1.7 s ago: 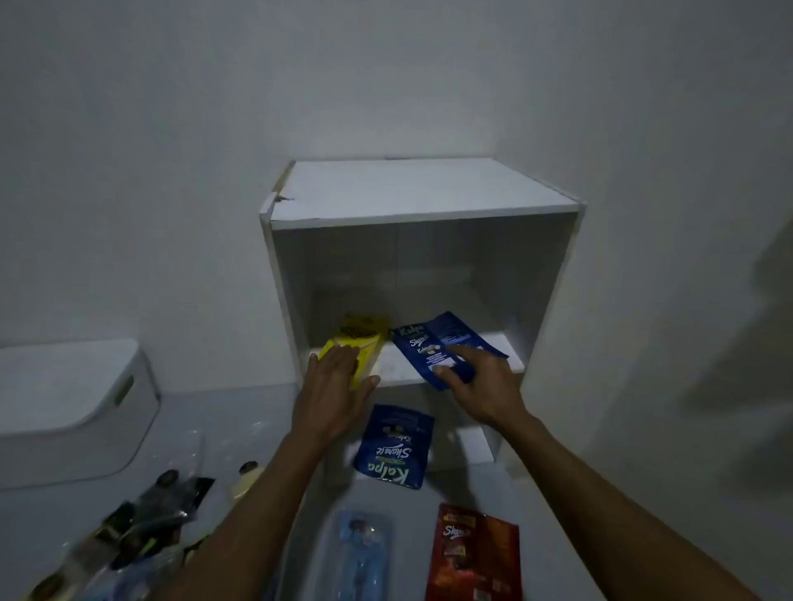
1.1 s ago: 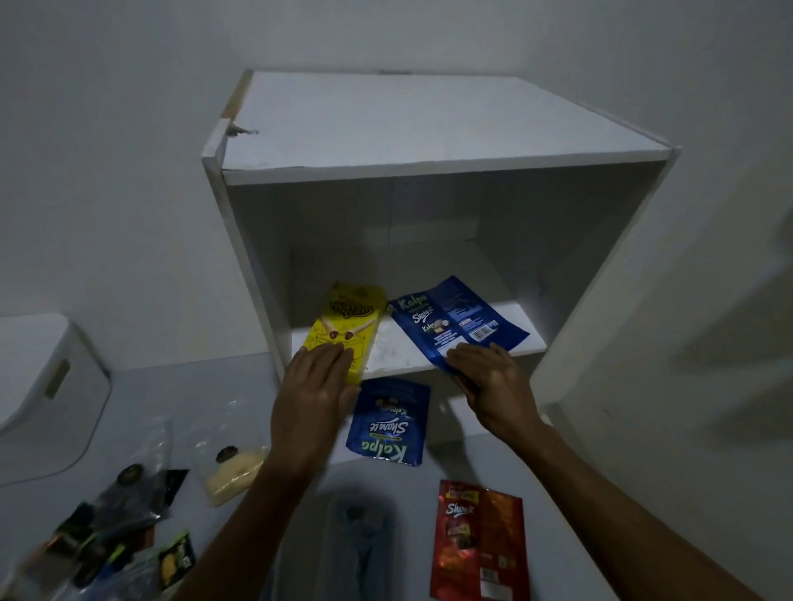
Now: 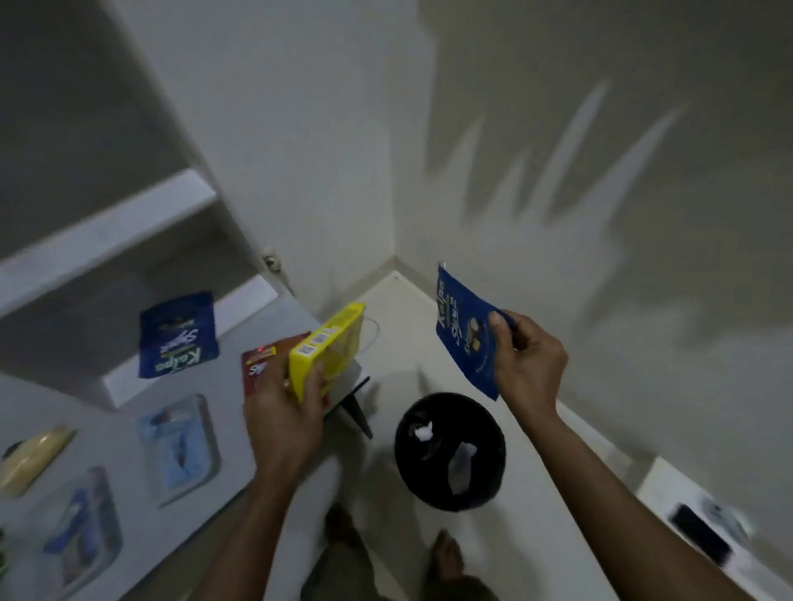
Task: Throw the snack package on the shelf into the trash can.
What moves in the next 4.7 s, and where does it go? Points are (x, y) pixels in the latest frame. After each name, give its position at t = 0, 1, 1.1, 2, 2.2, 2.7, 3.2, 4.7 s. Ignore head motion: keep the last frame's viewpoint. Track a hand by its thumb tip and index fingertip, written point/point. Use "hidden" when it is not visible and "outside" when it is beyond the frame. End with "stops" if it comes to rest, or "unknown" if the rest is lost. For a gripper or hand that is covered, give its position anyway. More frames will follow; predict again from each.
yellow snack box: (328, 349) (427, 449) stops
blue Kalpa snack pouch: (468, 331) (456, 454) stops
blue Kalpa snack pouch: (177, 335) (177, 335) (177, 335) (177, 335) (177, 335) (184, 338) (187, 338) (432, 424)
red snack pouch: (270, 367) (270, 367) (270, 367) (270, 367) (270, 367) (282, 383) (290, 387) (491, 444)
left hand: (313, 363)/(301, 353) (444, 413)/(419, 412) (440, 410)/(415, 409) (210, 373)/(190, 376) (177, 356)/(159, 363) (171, 354)/(136, 373) (153, 364)/(148, 371) (427, 416)/(425, 425)
right hand: (500, 315)/(493, 313) (506, 410)/(514, 409) (506, 408)/(513, 408) (317, 344)/(332, 336) (293, 334)/(310, 325) (283, 346)/(308, 329) (290, 334)/(296, 337) (510, 420)/(507, 426)

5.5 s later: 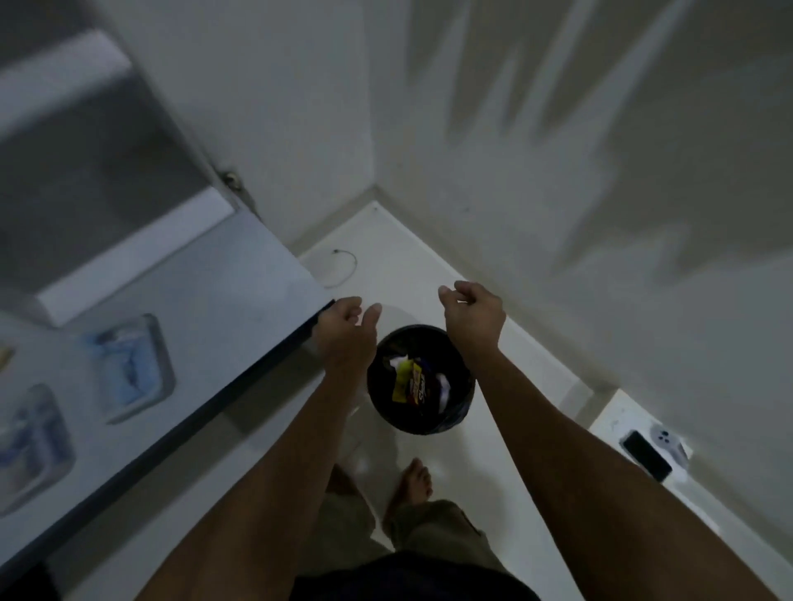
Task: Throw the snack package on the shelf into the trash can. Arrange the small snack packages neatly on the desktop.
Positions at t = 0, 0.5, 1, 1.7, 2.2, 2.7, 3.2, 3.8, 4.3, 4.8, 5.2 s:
left hand: (378, 306)/(362, 306) (175, 351)/(158, 345) outside outside outside outside outside outside outside outside outside
right hand: (443, 288)/(454, 288) (279, 277)/(293, 265) outside outside outside outside outside outside outside outside outside

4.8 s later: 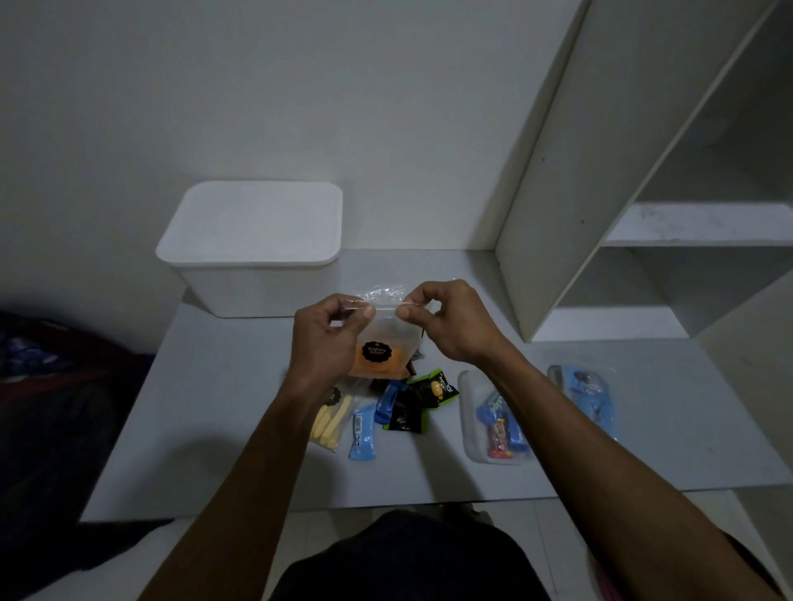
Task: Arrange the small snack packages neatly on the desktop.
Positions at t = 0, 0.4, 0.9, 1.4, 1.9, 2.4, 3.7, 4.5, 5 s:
zip bag of orange snacks: (378, 346) (382, 346) (392, 341) (395, 339) (396, 355) (394, 343) (397, 347) (420, 335) (448, 244)
left hand: (368, 308)/(372, 306) (370, 308)/(373, 307) (371, 300)/(373, 301) (372, 295)/(378, 297) (389, 300)/(389, 302) (380, 298)/(389, 316) (383, 320)/(389, 327) (396, 290)/(399, 291) (434, 211)/(432, 210)
right hand: (397, 307)/(402, 311) (408, 308)/(415, 312) (430, 299)/(430, 310) (433, 296)/(432, 309) (410, 310)/(416, 325) (402, 313)/(405, 323) (422, 320)/(424, 340) (458, 292)/(458, 300) (481, 216)/(480, 224)

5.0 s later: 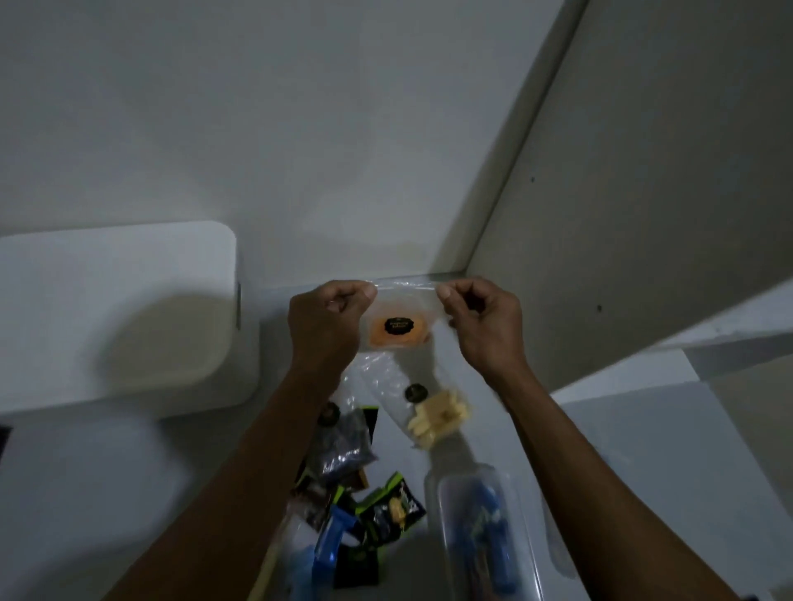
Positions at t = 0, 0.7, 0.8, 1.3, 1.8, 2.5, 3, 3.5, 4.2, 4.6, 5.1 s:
zip bag of orange snacks: (399, 321) (403, 270) stops
zip bag of yellow sticks: (270, 566) (270, 566) (270, 566) (270, 566) (270, 566) (261, 573) (264, 584) outside outside outside outside
left hand: (371, 288)/(369, 284) (385, 240)/(382, 240) (385, 238)/(380, 241) (350, 281)/(345, 290) (229, 505)/(211, 498) (236, 555)/(232, 557) (200, 545)/(213, 543) (225, 577)/(236, 585) (234, 587)/outside (257, 584)/outside (243, 588)/outside
right hand: (444, 287)/(443, 296) (432, 240)/(435, 247) (431, 239)/(435, 245) (413, 296)/(417, 295) (313, 500)/(318, 489) (278, 528)/(284, 511) (302, 523)/(302, 520) (258, 577)/(268, 565) (299, 581)/(308, 592) (316, 585)/(327, 593) (330, 599)/outside

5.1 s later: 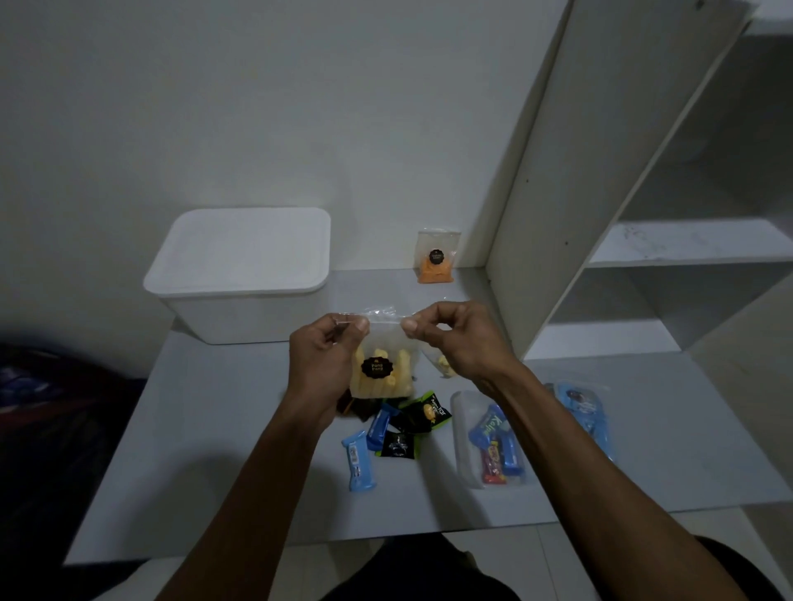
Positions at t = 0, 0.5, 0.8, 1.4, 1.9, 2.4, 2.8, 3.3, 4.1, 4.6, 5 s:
zip bag of yellow sticks: (379, 363) (379, 365) (379, 372) (374, 359) (375, 360) (380, 354) (382, 363) (394, 327) (383, 255) stops
left hand: (361, 320)/(367, 322) (352, 321)/(358, 322) (358, 323)/(362, 322) (356, 321)/(365, 333) (369, 339)/(377, 349) (349, 318)/(340, 308) (354, 317)/(358, 317) (365, 292)/(368, 293) (364, 239)/(365, 236) (365, 237)/(363, 235) (371, 261)/(364, 267)
right hand: (405, 324)/(411, 332) (409, 306)/(400, 325) (389, 329)/(394, 342) (378, 332)/(380, 345) (381, 342)/(381, 357) (407, 338)/(414, 356) (425, 321)/(423, 325) (432, 296)/(430, 302) (404, 239)/(403, 242) (400, 237)/(401, 241) (404, 275)/(406, 274)

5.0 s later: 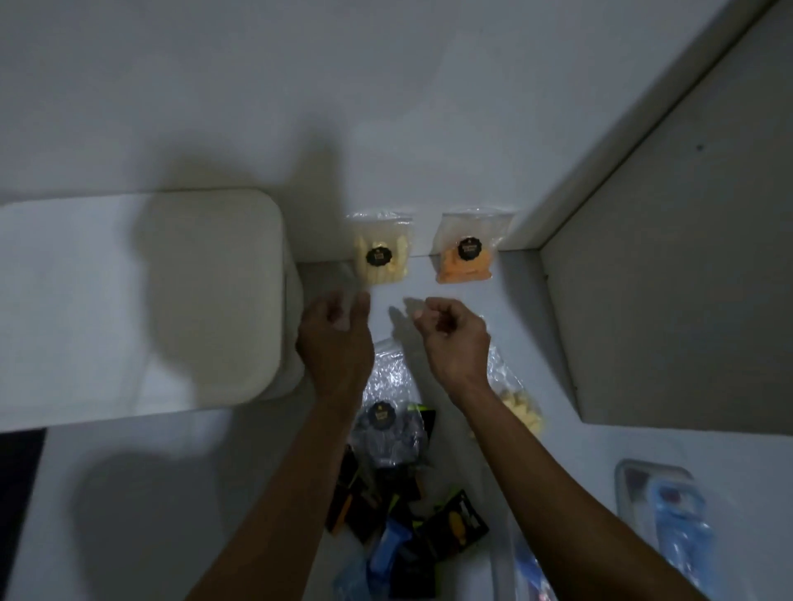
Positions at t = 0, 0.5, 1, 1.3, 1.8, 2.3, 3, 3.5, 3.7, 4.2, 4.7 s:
zip bag of dark snacks: (383, 414) (376, 428) (381, 578) outside outside hidden outside outside outside outside outside
left hand: (362, 297)/(350, 300) (348, 398)/(344, 398) (340, 489)/(343, 495) outside outside outside outside outside outside outside outside
right hand: (420, 312)/(424, 306) (400, 387)/(407, 368) (422, 470)/(419, 473) (457, 591)/(450, 583) outside outside outside outside outside outside outside

